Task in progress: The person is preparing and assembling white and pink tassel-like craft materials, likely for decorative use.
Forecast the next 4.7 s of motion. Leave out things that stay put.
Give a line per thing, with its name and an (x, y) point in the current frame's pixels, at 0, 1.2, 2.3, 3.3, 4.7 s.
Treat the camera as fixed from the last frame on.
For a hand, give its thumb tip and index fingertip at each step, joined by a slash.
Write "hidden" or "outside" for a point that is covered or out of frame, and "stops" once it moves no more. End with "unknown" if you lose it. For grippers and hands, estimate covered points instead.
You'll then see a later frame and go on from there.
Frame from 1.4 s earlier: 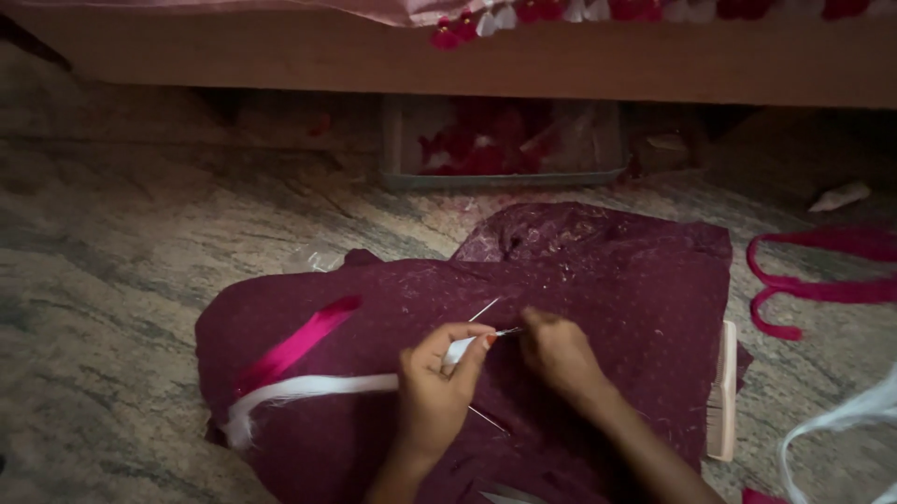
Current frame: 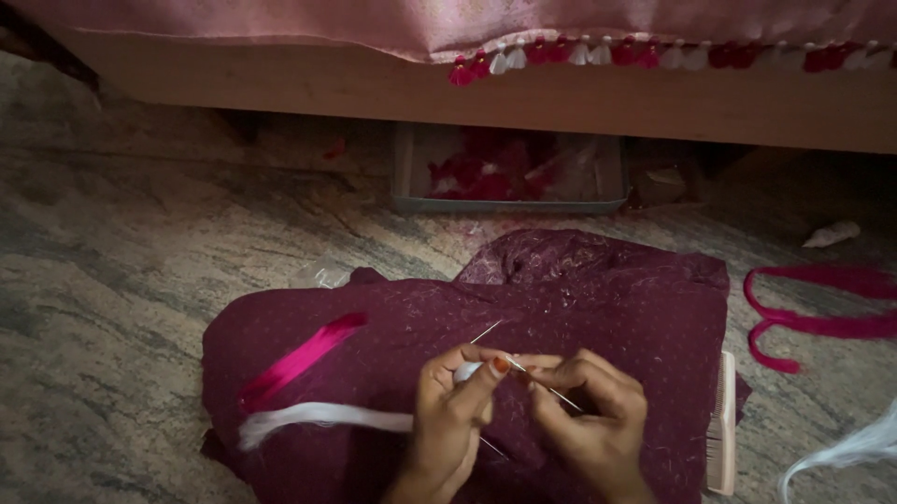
white thread bundle: (367, 417) (388, 423) (388, 415) (398, 415) (482, 338)
metal needle: (547, 386) (536, 352) hidden hidden (570, 294)
left hand: (496, 362)/(505, 363) (471, 334)/(514, 343) (520, 344)/(525, 358) (517, 353)/(513, 339) (439, 373)/(450, 374)
right hand: (536, 385)/(538, 390) (540, 355)/(537, 349) (544, 357)/(531, 347) (544, 351)/(530, 349) (586, 311)/(586, 305)

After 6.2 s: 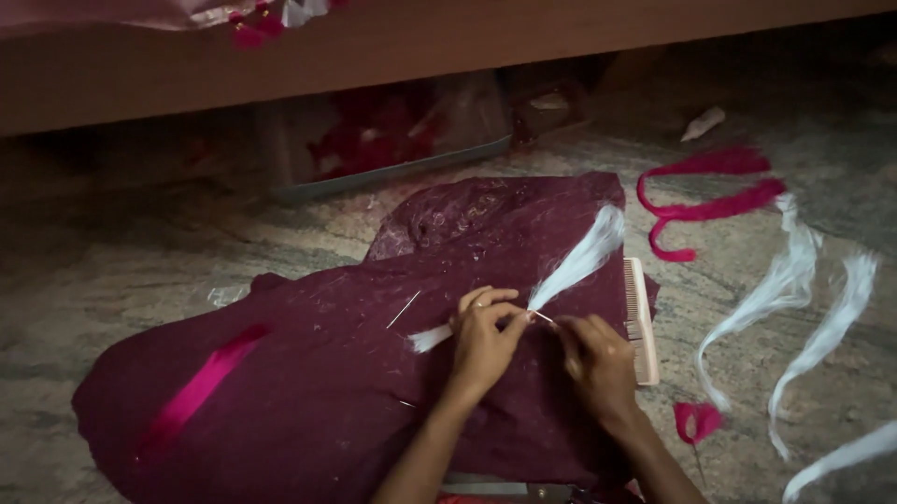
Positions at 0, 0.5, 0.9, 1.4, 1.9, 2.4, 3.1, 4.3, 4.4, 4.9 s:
white thread bundle: (547, 290) (539, 297) (546, 278) (550, 157) (477, 214) (491, 285) (501, 294) (487, 312) (488, 313) (471, 325)
peach plastic comb: (641, 321) (641, 321) (641, 321) (641, 321) (641, 321) (666, 281) (514, 330) (570, 318) stops
metal needle: (544, 318) (609, 256) (613, 235) (590, 189) (613, 254) (404, 301) hidden (390, 361) (391, 364) (387, 379)
left hand: (530, 317)/(524, 319) (491, 346)/(490, 352) (482, 318)/(466, 296) (547, 171)/(557, 164) (375, 171)/(394, 163) (369, 297)/(381, 294) (373, 328)/(384, 328) (353, 360)/(366, 362) (356, 361)/(368, 365) (350, 378)/(364, 381)
right hand: (564, 328)/(565, 316) (617, 264)/(616, 261) (623, 243)/(624, 237) (567, 212)/(563, 170) (621, 260)/(612, 256) (642, 312)/(656, 306) (592, 356)/(559, 324) (666, 338)/(674, 325) (648, 310)/(648, 294) (438, 325)/(418, 332)

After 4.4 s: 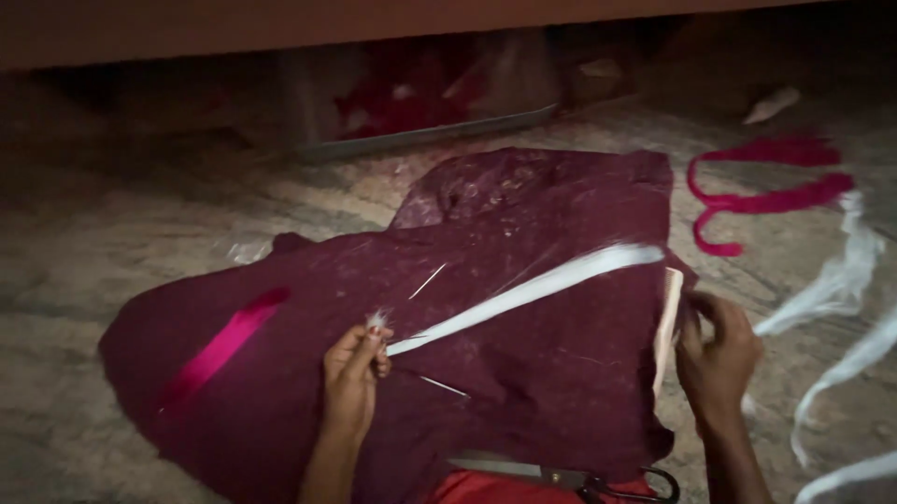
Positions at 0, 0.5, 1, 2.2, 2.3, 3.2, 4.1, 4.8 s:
white thread bundle: (512, 298) (495, 309) (494, 316) (478, 305) (478, 305) (455, 309) (447, 308) (438, 316)
metal needle: (409, 339) (405, 354) (397, 364) hidden hidden (319, 302) (319, 290) (364, 264)
left hand: (374, 333)/(386, 337) (368, 349)/(382, 353) (361, 353)/(374, 360) (323, 344)/(336, 349) (318, 346)/(332, 347) (314, 333)/(283, 313) (314, 323)/(272, 299) (339, 283)/(291, 237)
right hand: (679, 312)/(682, 294) (461, 305)/(438, 310) (455, 321)/(437, 330) (497, 281)/(488, 290) (498, 277)/(489, 284) (518, 270)/(508, 276) (533, 267)/(533, 273) (384, 252)/(371, 256)

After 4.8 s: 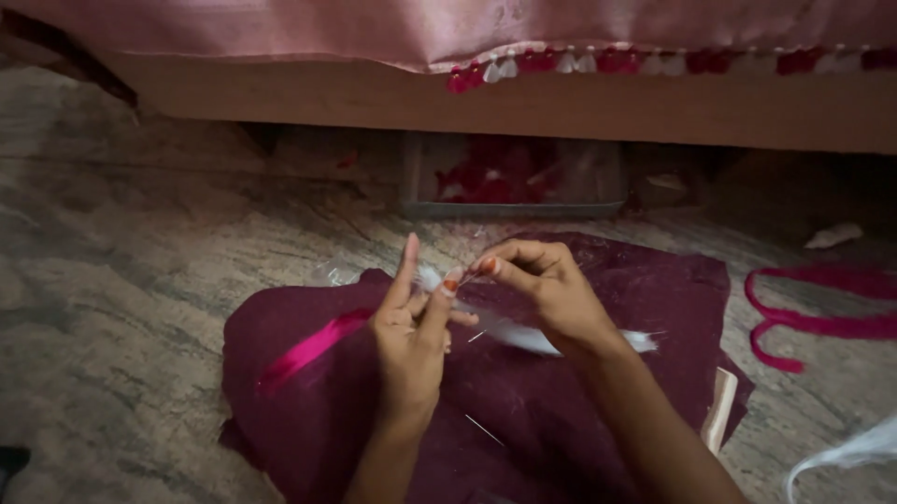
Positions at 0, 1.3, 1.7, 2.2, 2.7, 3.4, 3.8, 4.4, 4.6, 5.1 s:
white thread bundle: (526, 336) (586, 260) (619, 269) (631, 280) (659, 280) (788, 257) (684, 330) (652, 352) (653, 346) (652, 341)
peach plastic comb: (718, 417) (718, 417) (718, 417) (718, 417) (718, 417) (729, 414) (644, 343) (722, 308) (710, 324) (816, 311)
metal needle: (469, 274) (606, 205) hidden hidden hidden hidden hidden hidden hidden hidden
left hand: (446, 285)/(413, 239) (559, 193)/(571, 176) (645, 199)/(652, 169) (630, 213)/(643, 208) (695, 230)/(710, 199) (729, 273)/(746, 279) (603, 361)/(617, 360) (581, 369)/(594, 367) (581, 366)/(594, 364) (575, 360)/(589, 358)
right hand: (488, 267)/(476, 269) (641, 185)/(634, 181) (687, 145)/(687, 147) (703, 148)/(701, 162) (717, 197)/(724, 179) (707, 433)/(732, 439) (716, 367)/(709, 344) (737, 377)/(736, 361) (728, 388)/(725, 363) (801, 358)/(815, 340)

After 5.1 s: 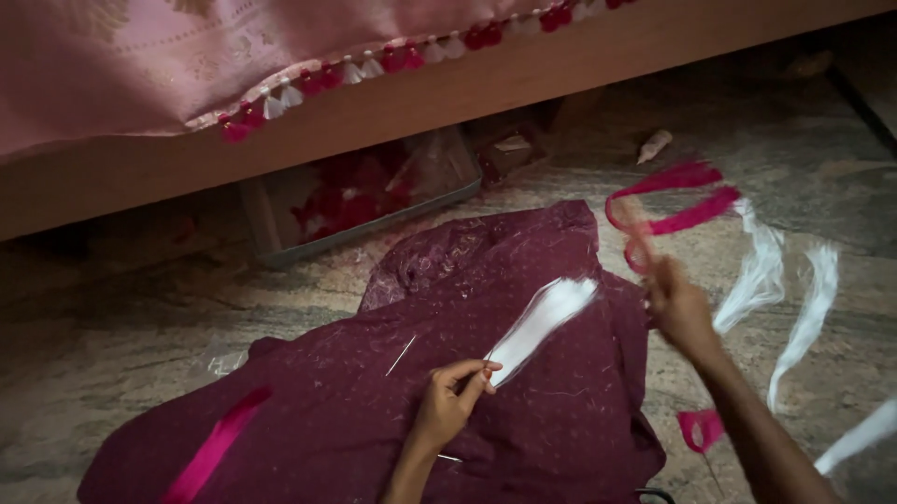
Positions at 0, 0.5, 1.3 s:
white thread bundle: (540, 325) (541, 324) (620, 263)
peach plastic comb: (641, 245) (799, 291) (702, 310)
left hand: (487, 374)/(498, 365) (492, 369)/(507, 358) (569, 295)/(581, 292)
right hand: (647, 287)/(650, 268) (806, 297)/(792, 291) (691, 330)/(703, 308)

